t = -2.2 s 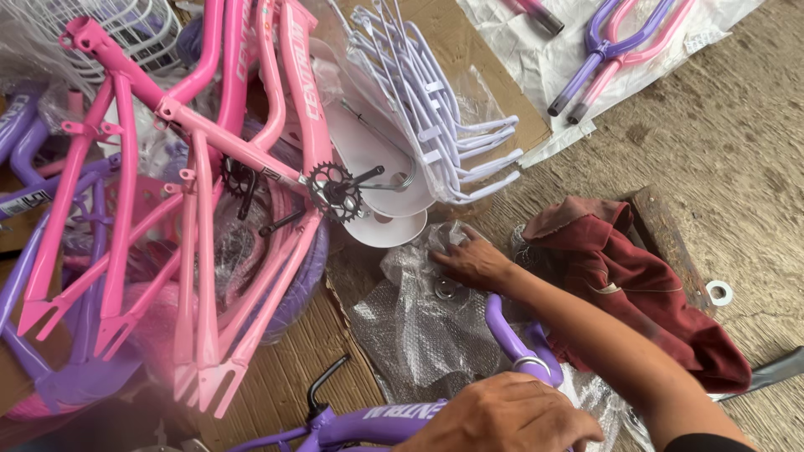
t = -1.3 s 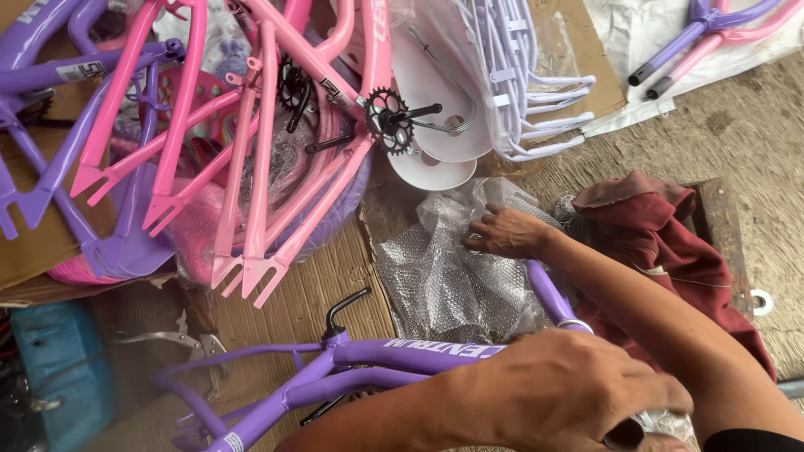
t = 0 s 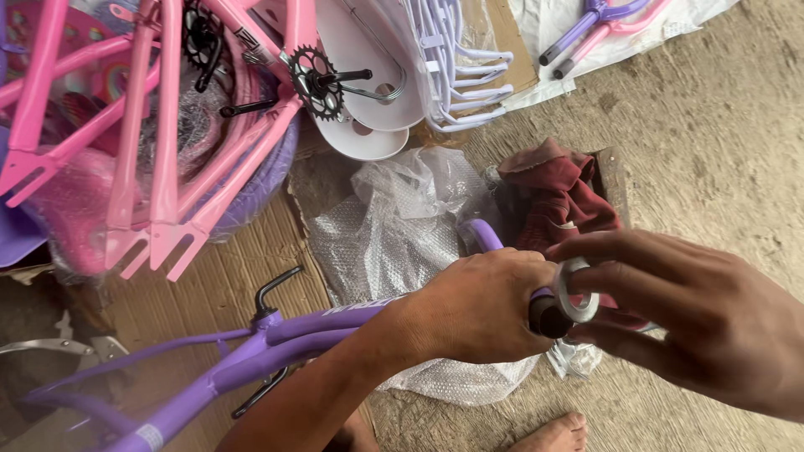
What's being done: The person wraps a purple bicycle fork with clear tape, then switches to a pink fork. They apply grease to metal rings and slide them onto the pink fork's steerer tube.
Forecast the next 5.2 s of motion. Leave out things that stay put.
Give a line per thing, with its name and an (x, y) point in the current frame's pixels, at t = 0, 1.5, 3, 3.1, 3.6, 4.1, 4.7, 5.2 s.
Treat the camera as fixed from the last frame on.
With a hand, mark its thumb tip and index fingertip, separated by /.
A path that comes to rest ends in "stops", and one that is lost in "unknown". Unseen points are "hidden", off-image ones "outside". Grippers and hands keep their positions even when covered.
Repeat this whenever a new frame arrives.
silver threaded metal ring: (577, 290) (579, 344) (576, 350) (577, 349) (582, 352) (584, 353) (590, 347) (589, 344)
left hand: (555, 346)/(551, 308) (569, 338)/(556, 311) (562, 350)/(555, 311) (572, 349)/(559, 307) (562, 344)/(560, 309) (568, 343)/(559, 310) (574, 352)/(560, 310) (579, 358)/(557, 309)
right hand: (579, 341)/(570, 294) (576, 378)/(556, 304) (583, 418)/(551, 313) (575, 427)/(555, 316) (600, 426)/(559, 312) (608, 410)/(559, 312) (591, 396)/(578, 304) (588, 404)/(585, 303)

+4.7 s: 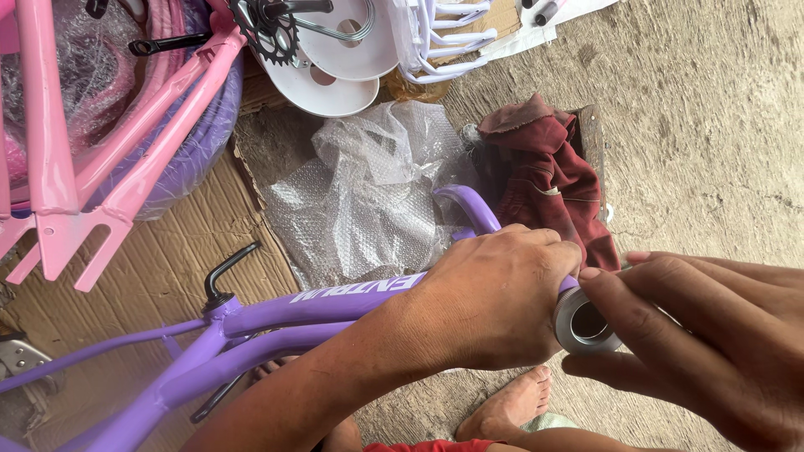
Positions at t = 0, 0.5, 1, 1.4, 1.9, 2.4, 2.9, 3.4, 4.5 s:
left hand: (574, 331)/(556, 286) (580, 338)/(554, 286) (583, 353)/(548, 286) (576, 330)/(553, 288) (565, 331)/(551, 287) (570, 335)/(564, 278) (576, 327)/(570, 281) (583, 336)/(570, 292) (581, 331)/(566, 283)
right hand: (593, 376)/(583, 283) (590, 385)/(590, 281) (579, 374)/(620, 316) (607, 370)/(562, 271) (590, 388)/(610, 288) (594, 382)/(576, 277) (592, 369)/(578, 269) (553, 345)/(586, 278) (571, 380)/(558, 263)

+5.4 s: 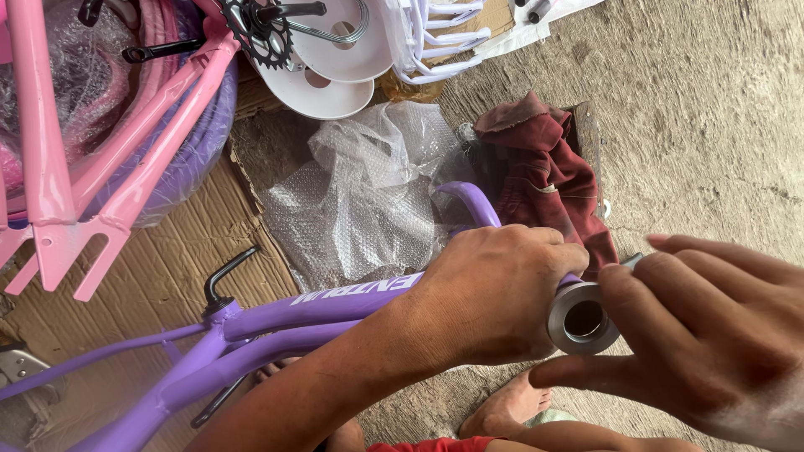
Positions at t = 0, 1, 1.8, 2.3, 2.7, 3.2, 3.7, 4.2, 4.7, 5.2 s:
left hand: (577, 322)/(566, 285) (585, 324)/(572, 283) (591, 323)/(566, 288) (579, 316)/(561, 284) (584, 320)/(569, 287) (580, 325)/(577, 280) (588, 316)/(562, 284) (582, 324)/(566, 287) (566, 323)/(575, 274) (556, 320)/(570, 284)
right hand: (573, 380)/(601, 281) (571, 359)/(582, 271) (574, 362)/(582, 278) (567, 382)/(587, 278) (564, 356)/(581, 279) (570, 360)/(587, 272) (585, 369)/(556, 287) (603, 383)/(552, 300) (605, 382)/(541, 304) (595, 385)/(548, 306)

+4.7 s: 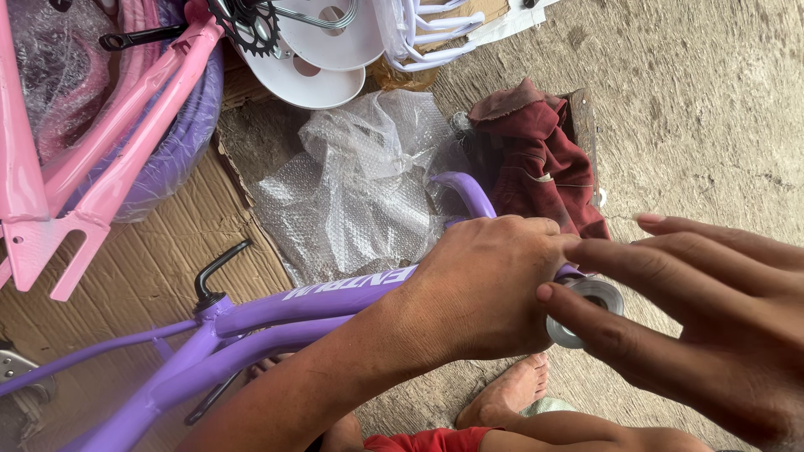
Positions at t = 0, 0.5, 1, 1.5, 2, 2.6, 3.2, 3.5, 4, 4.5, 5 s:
left hand: (561, 314)/(570, 265) (552, 311)/(565, 274) (572, 314)/(563, 280) (580, 319)/(565, 276) (561, 313)/(562, 279) (564, 312)/(567, 279) (576, 306)/(565, 275) (566, 313)/(566, 273) (577, 302)/(571, 275) (578, 309)/(572, 269) (574, 308)/(560, 275)
right hand: (601, 373)/(536, 295) (591, 375)/(544, 298) (602, 376)/(548, 293) (600, 377)/(548, 289) (598, 373)/(554, 298) (599, 372)/(553, 297) (581, 371)/(581, 273) (584, 376)/(561, 256) (594, 367)/(570, 262) (593, 380)/(574, 260) (585, 380)/(594, 269)

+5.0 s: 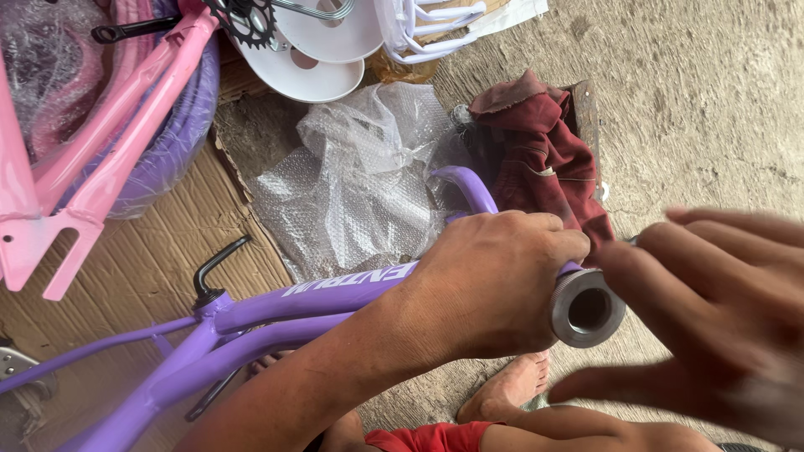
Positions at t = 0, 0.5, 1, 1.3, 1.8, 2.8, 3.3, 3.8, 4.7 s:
silver threaded metal ring: (587, 309) (582, 313) (583, 316) (568, 331) (564, 316) (554, 293) (542, 295) (549, 296) (542, 286)
left hand: (577, 304)/(562, 271) (585, 306)/(564, 271) (576, 318)/(567, 273) (571, 326)/(553, 283) (571, 313)/(559, 269) (564, 304)/(555, 258) (549, 305)/(546, 255) (559, 306)/(540, 262) (563, 323)/(552, 243)
right hand: (587, 377)/(597, 265) (567, 363)/(583, 268) (538, 350)/(592, 283) (564, 341)/(617, 277) (519, 334)/(577, 252) (523, 358)/(545, 226) (483, 329)/(558, 247) (542, 368)/(551, 248) (509, 328)/(556, 238)

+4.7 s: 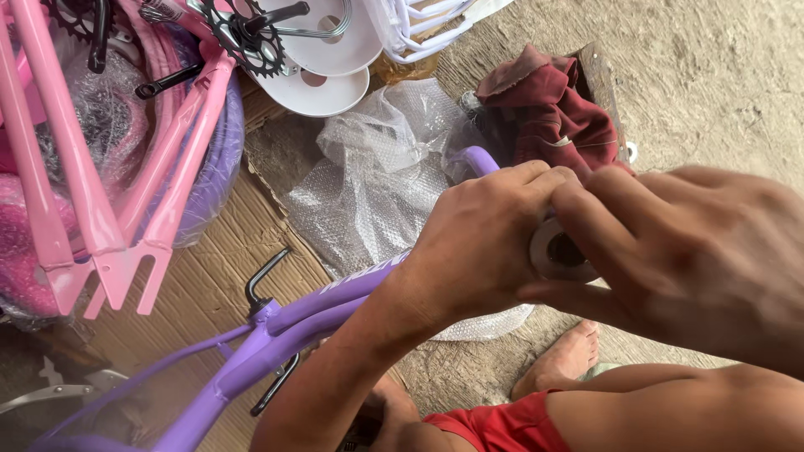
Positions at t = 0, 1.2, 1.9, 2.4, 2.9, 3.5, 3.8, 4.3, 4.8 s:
purple bicycle frame: (304, 314) (333, 299) (333, 284) (335, 282) (332, 285) (321, 294) (317, 298) stops
silver threaded metal ring: (564, 251) (537, 270) (551, 283) (556, 285) (565, 280) (577, 276) stops
left hand: (591, 284)/(570, 209) (558, 308)/(531, 219) (576, 323)/(545, 229) (573, 327)/(550, 232) (584, 316)/(556, 239) (582, 307)/(571, 238) (577, 301)/(571, 242) (582, 311)/(572, 230) (587, 321)/(572, 235)
right hand: (538, 296)/(572, 203) (490, 288)/(470, 222) (490, 267)/(487, 240) (485, 261)/(484, 239) (504, 272)/(488, 236) (481, 238)/(483, 219) (486, 236)/(488, 216) (483, 235)/(485, 215) (493, 252)/(481, 209)

